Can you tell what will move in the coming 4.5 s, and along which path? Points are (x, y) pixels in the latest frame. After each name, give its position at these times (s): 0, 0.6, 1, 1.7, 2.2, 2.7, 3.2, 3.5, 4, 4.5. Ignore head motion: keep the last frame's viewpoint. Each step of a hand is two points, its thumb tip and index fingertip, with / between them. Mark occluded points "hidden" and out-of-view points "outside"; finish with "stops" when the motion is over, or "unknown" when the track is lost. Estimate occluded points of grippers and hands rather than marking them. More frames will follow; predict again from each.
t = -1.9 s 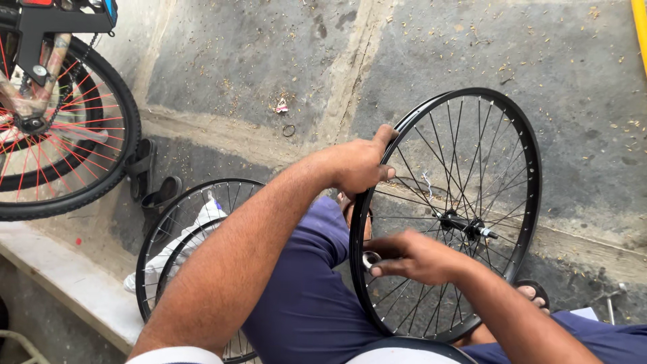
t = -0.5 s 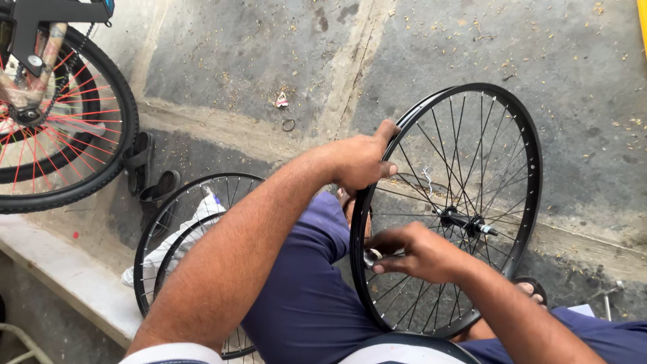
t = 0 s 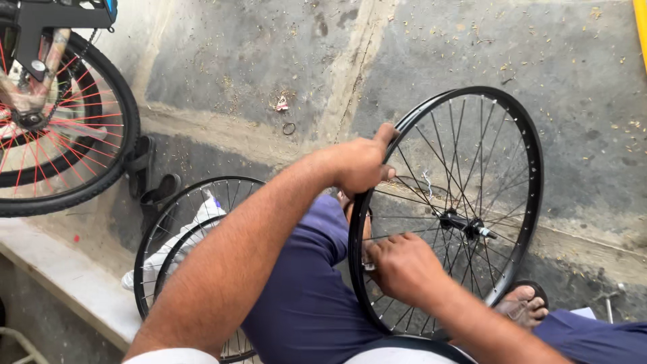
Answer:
small round metal spoke wrench: (369, 264) (372, 262) (383, 264) (369, 256) (369, 257) (365, 255) stops
left hand: (394, 174)/(392, 133) (390, 168)/(387, 133) (383, 169)/(395, 116) (381, 180)/(385, 136) stops
right hand: (375, 274)/(372, 251) (369, 276)/(369, 256) (378, 269)/(380, 260) (367, 267)/(367, 246) (366, 272)/(365, 246) (365, 272)/(367, 256) (364, 263)/(365, 241) (367, 265)/(368, 244) stops

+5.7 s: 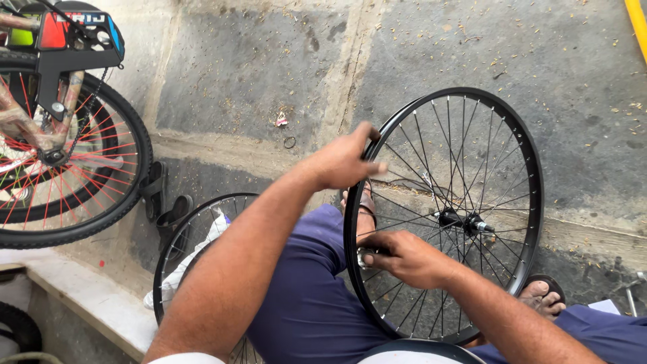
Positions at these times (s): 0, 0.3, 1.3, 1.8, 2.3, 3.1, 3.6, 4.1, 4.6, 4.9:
black spoked bicycle wheel without tire: (456, 219) (459, 216) (461, 219) (462, 220) (460, 220) (468, 185) (469, 183) (458, 184) (462, 216) (451, 141)
small round metal spoke wrench: (365, 257) (375, 271) (372, 258) (377, 259) (381, 262) hidden hidden hidden (512, 184) (488, 197)
left hand: (385, 165)/(377, 130) (386, 171)/(396, 114) (386, 173)/(384, 139) (394, 157)/(385, 132) (398, 157)/(391, 129) (419, 121)/(410, 82) (408, 127)/(400, 90) (405, 126)/(384, 91) (371, 166)/(379, 145) (401, 137)/(386, 133)
right hand: (366, 262)/(359, 247) (372, 266)/(368, 260) (375, 262)/(374, 250) (371, 265)/(370, 252) (371, 274)/(370, 259) (449, 286)/(442, 277) (431, 277)/(444, 282) (472, 293)/(472, 278) (515, 201)/(509, 189) (425, 130)/(431, 115)

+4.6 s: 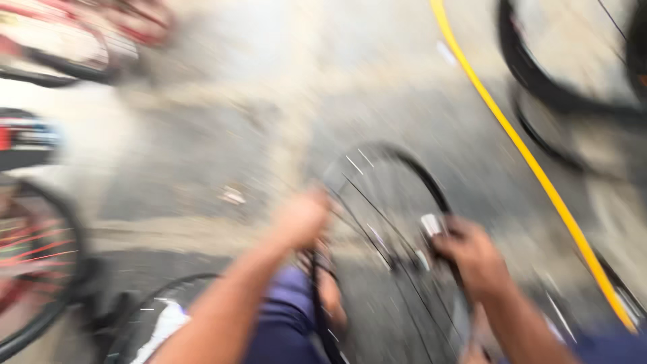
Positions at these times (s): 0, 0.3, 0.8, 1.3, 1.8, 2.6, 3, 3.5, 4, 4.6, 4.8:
black spoked bicycle wheel without tire: (401, 261) (377, 197) (378, 203) (392, 265) stops
small round metal spoke wrench: (432, 225) (416, 240) (389, 265) (358, 293) (353, 299) (351, 296) (350, 302) (333, 305) (332, 308) stops
left hand: (315, 228)/(320, 209) (336, 198)/(323, 197) (334, 196)/(319, 193) (332, 203)/(319, 199) (332, 206)/(318, 200) (331, 207)/(316, 203) stops
right hand: (437, 239)/(432, 230) (352, 191)/(356, 178) (353, 238)/(357, 222) (356, 312)/(356, 293) (350, 317)/(350, 300) (350, 313)/(351, 294) (349, 319)/(350, 299) (333, 300)/(324, 297) (337, 301)/(329, 305) (329, 320)/(328, 302) (329, 325)/(323, 301)

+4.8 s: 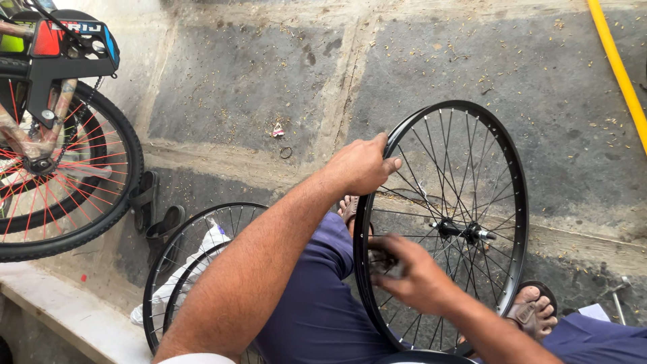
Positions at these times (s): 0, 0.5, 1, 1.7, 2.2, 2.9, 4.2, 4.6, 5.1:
small round metal spoke wrench: (381, 263) (379, 263) (375, 264) (379, 268) (378, 270) (377, 273) (378, 278) (374, 274) (382, 265)
left hand: (399, 162)/(380, 152) (395, 164)/(376, 153) (394, 165)/(375, 153) (395, 167)/(376, 153) (395, 169)/(376, 155) (392, 165)/(374, 157) (395, 164)/(378, 155) (393, 166)/(374, 160) (385, 166)/(367, 165)
right hand: (372, 276)/(369, 252) (373, 276)/(369, 253) (370, 275)/(364, 255) (372, 274)/(375, 254) (374, 269)/(376, 259) (379, 285)/(368, 261) (380, 284)/(372, 259) (377, 281)/(378, 266) (386, 272)/(381, 260)

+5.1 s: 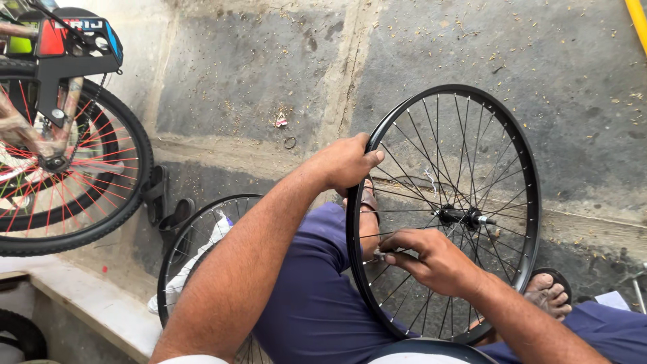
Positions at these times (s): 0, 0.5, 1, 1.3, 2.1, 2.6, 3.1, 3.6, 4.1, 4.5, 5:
small round metal spoke wrench: (380, 255) (371, 252) (374, 259) (376, 263) (378, 270) (375, 263) (390, 251) (376, 260) stops
left hand: (383, 154)/(365, 153) (381, 154)/(363, 155) (382, 155)/(365, 155) (392, 143)/(374, 148) (393, 148)/(374, 146) (399, 132)/(380, 126) (376, 183)/(361, 167) (381, 166)/(364, 168) stops
right hand: (385, 262)/(379, 250) (372, 256)/(364, 246) (370, 272)/(369, 260) (382, 270)/(372, 251) (384, 275)/(375, 254) (376, 269)/(370, 255) (393, 274)/(390, 258) (381, 272)/(373, 252) (377, 277)/(370, 250) (374, 277)/(369, 249) (378, 276)/(375, 262)

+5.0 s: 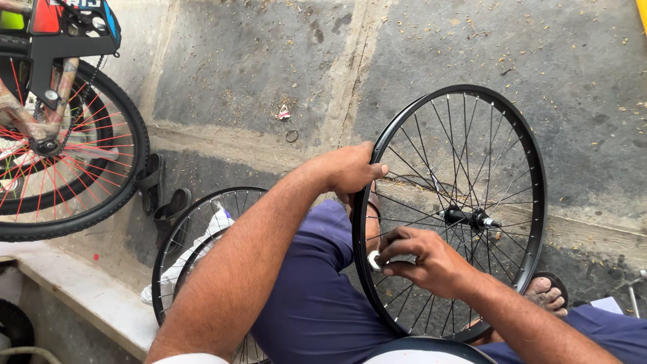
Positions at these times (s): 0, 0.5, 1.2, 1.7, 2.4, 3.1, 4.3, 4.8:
left hand: (386, 169)/(369, 167) (386, 168)/(370, 167) (386, 167)/(368, 164) (400, 142)/(383, 119) (394, 163)/(374, 131) (391, 165)/(374, 146) stops
right hand: (382, 274)/(379, 259) (380, 273)/(380, 257) (374, 275)/(363, 248) (377, 271)/(375, 259) (379, 259)/(375, 252) (374, 268)/(368, 245) (380, 278)/(376, 257) (378, 280)/(366, 253)

